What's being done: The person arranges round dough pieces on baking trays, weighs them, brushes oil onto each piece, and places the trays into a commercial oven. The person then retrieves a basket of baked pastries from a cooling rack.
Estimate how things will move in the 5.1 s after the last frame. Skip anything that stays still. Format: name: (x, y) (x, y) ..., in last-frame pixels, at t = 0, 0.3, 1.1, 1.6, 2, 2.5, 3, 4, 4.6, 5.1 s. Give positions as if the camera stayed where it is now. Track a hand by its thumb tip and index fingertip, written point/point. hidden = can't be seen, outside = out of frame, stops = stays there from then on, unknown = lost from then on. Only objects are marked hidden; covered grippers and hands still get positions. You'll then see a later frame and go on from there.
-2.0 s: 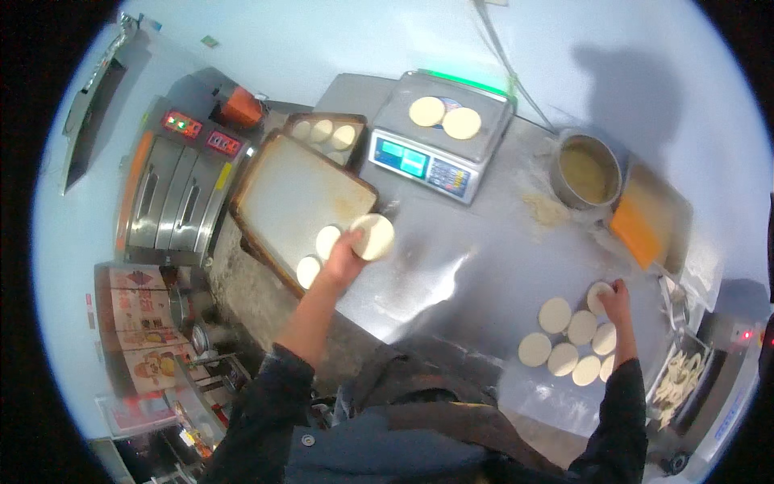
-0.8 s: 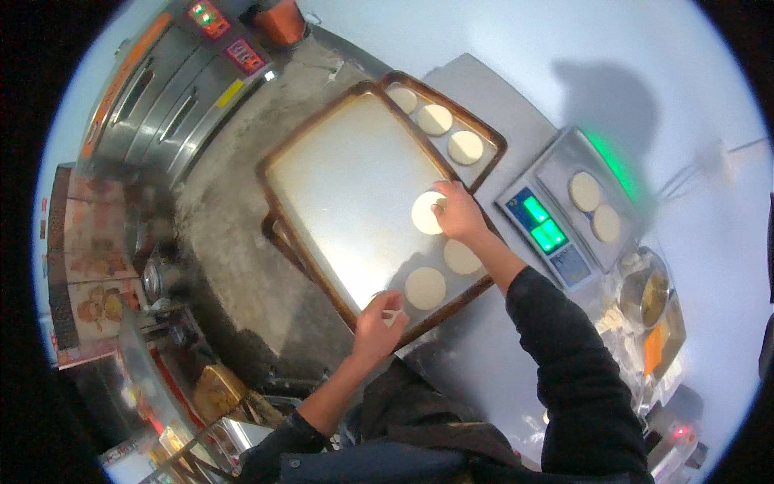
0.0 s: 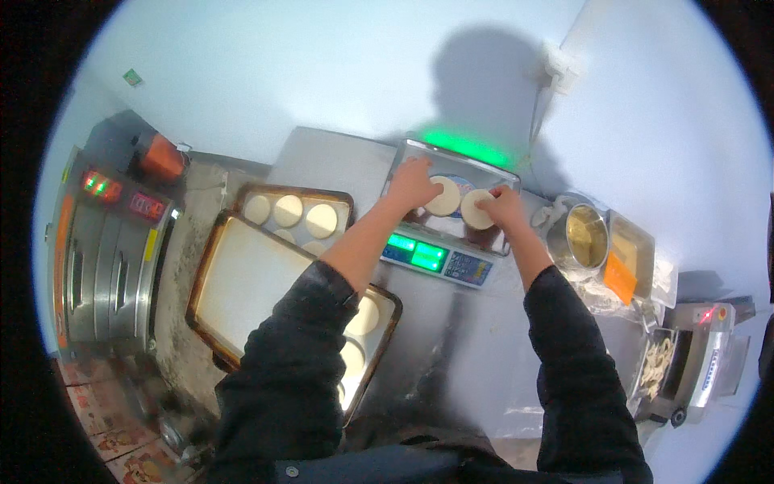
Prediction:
round dough piece: (441, 196) (448, 197) (444, 195) (417, 208) (301, 333) stops
round dough piece: (479, 209) (489, 213) (505, 282) (483, 278) (358, 291) (307, 336) (291, 364) (283, 359) stops
round dough piece: (604, 365) (604, 365) (604, 365) (604, 365) hidden hidden hidden (593, 360) (596, 363) (582, 399)
left hand: (442, 188)/(431, 165) (453, 197)/(444, 173) (449, 195)/(443, 177) (413, 203)/(409, 197) (301, 327)/(297, 316) (270, 327)/(270, 317) (252, 375)/(252, 368) (535, 408)/(537, 395) (542, 400)/(541, 389) (586, 387)/(587, 382)
right hand: (480, 202)/(494, 195) (493, 206)/(497, 196) (523, 277)/(507, 266) (503, 275)/(483, 265) (364, 279)/(354, 274) (301, 330)/(302, 320) (291, 363)/(284, 342) (593, 361)/(603, 347) (597, 359)/(600, 351) (608, 377)/(612, 370)

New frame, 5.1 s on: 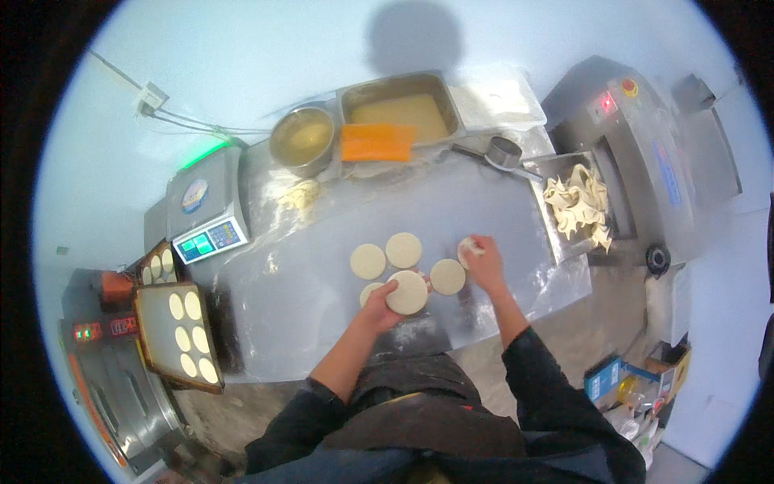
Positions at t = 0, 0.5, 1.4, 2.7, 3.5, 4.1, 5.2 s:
round dough piece: (406, 293) (361, 319) (192, 201) stops
round dough piece: (470, 253) (473, 251) (411, 231) (210, 192) stops
round dough piece: (403, 250) (403, 250) (403, 250) (403, 250) (406, 249) (408, 249) (283, 334)
round dough piece: (447, 276) (447, 276) (447, 276) (447, 276) (447, 276) (447, 276) (464, 265)
left hand: (395, 277)/(419, 270) (339, 307)/(365, 296) (186, 186)/(198, 181) (269, 329)/(273, 320) (320, 345)/(323, 339) (339, 305)/(343, 302) (263, 332)/(280, 320)
right hand: (463, 249)/(473, 236) (471, 247)/(483, 234) (421, 223)/(419, 219) (483, 264)/(496, 261) (412, 238)/(423, 235) (413, 242)/(424, 234) (465, 257)/(467, 257)

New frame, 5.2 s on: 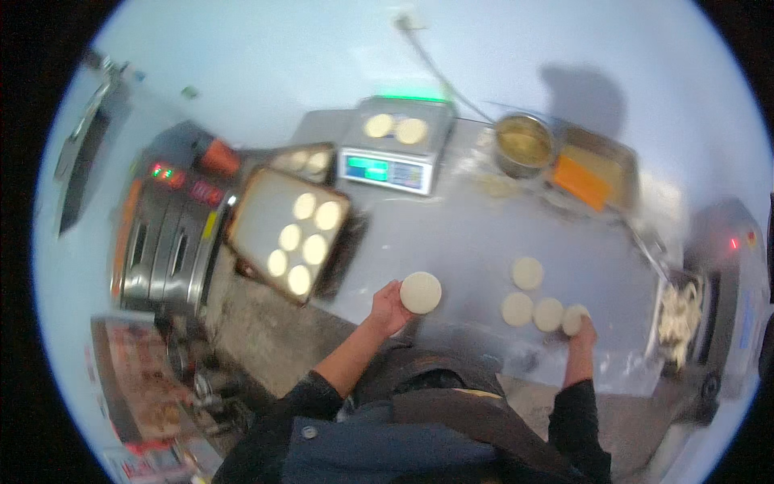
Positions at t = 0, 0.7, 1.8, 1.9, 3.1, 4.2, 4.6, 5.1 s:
round dough piece: (420, 293) (283, 201) (290, 197) stops
round dough piece: (576, 319) (568, 290) (278, 225) stops
round dough piece: (527, 272) (527, 272) (527, 272) (527, 272) (525, 278) (451, 284) (408, 262) (267, 255)
round dough piece: (548, 315) (548, 315) (548, 315) (548, 315) (548, 315) (551, 321) (580, 323) (574, 304)
left hand: (394, 281)/(415, 279) (281, 194)/(294, 195) (255, 246)/(255, 237) (260, 245)/(260, 236) (485, 289)/(485, 282) (446, 278)/(461, 277) (394, 273)/(393, 258) (264, 251)/(267, 251)
right hand: (583, 313)/(581, 314) (570, 285)/(579, 279) (325, 211)/(328, 196) (351, 213)/(355, 199) (528, 272)/(539, 272) (562, 316)/(559, 322) (563, 314)/(572, 318) (574, 294)/(581, 290)

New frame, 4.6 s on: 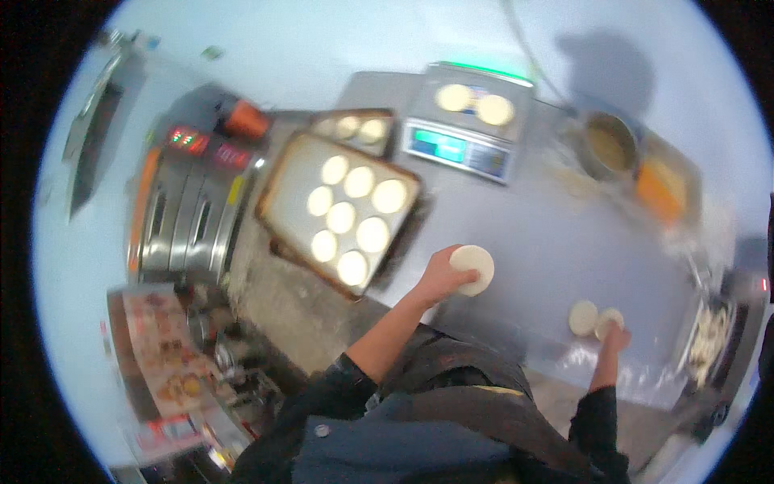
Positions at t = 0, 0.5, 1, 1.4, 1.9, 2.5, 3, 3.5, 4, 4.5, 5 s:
round dough piece: (470, 270) (287, 252) stops
round dough piece: (608, 323) (610, 309) (295, 199) (277, 206) stops
round dough piece: (583, 318) (583, 318) (583, 318) (583, 318) (583, 318) (565, 315) (560, 314) (559, 314) (514, 291) (280, 229) (269, 245)
left hand: (458, 283)/(453, 264) (285, 248)/(287, 247) (282, 256)/(275, 247) (278, 278)/(271, 270) (374, 253)/(369, 237) (501, 315)/(496, 300) (501, 320)/(496, 307) (506, 318)/(502, 306) (503, 291)/(511, 289) (287, 230)/(288, 227) (271, 246)/(262, 241)
right hand: (595, 314)/(601, 317) (614, 300)/(619, 295) (299, 196)/(300, 185) (290, 190)/(289, 177) (578, 322)/(582, 325) (567, 316)/(561, 320) (563, 313)/(559, 318) (561, 312)/(563, 314) (521, 300)/(524, 291) (370, 247)/(370, 234) (395, 160)/(401, 149)

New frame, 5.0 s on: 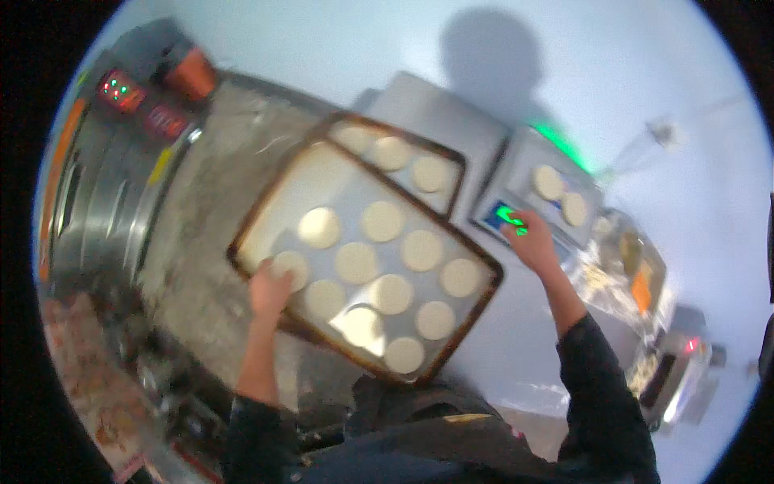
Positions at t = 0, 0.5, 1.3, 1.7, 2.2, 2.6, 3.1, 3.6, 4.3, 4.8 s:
round dough piece: (547, 181) (547, 181) (547, 181) (546, 186) (559, 190) (518, 162) (289, 214) (295, 218) stops
round dough piece: (574, 208) (570, 213) (528, 221) (367, 197) (356, 183) stops
left hand: (293, 272)/(272, 258) (323, 277)/(301, 261) (508, 218)/(515, 208) (366, 195)/(366, 188) (350, 177)/(331, 180) (305, 243)/(298, 232) (270, 328)/(267, 320) (291, 354)/(288, 345) (276, 386)/(311, 376) (156, 411)/(134, 377)
right hand: (512, 230)/(517, 216) (569, 210)/(582, 202) (549, 206)/(538, 199) (551, 178)/(565, 177) (556, 181)/(560, 175) (525, 153)/(507, 149) (283, 209)/(286, 200) (346, 207)/(345, 196) (296, 412)/(280, 390) (163, 370)/(163, 369)

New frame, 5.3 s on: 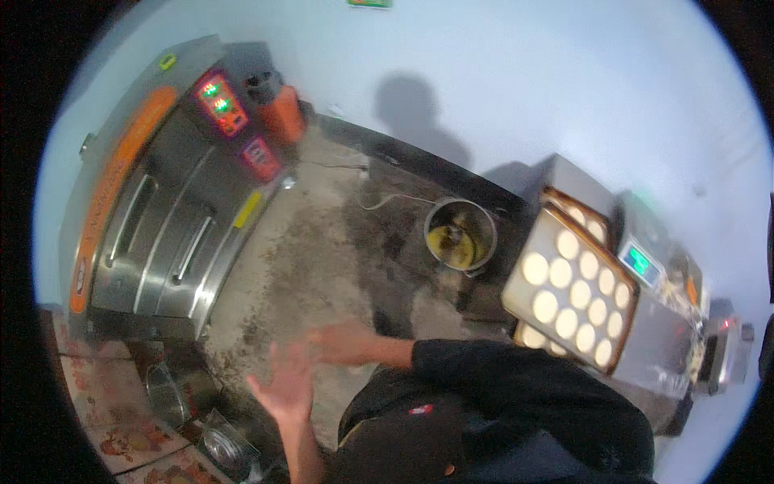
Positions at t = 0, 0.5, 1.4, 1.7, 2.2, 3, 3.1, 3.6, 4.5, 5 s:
left hand: (254, 367)/(275, 334) (174, 301)/(182, 285) (365, 173)/(371, 181) (454, 202)/(454, 214) (475, 318)/(468, 322) (575, 475)/(577, 473) (588, 483)/(590, 482) (606, 479)/(606, 475) outside/(637, 483) outside
right hand: (342, 356)/(336, 340) (405, 267)/(407, 268) (400, 367)/(405, 368) (394, 388)/(398, 389) (342, 396)/(339, 398) (446, 479)/(443, 478) (468, 479)/(464, 479) outside outside outside

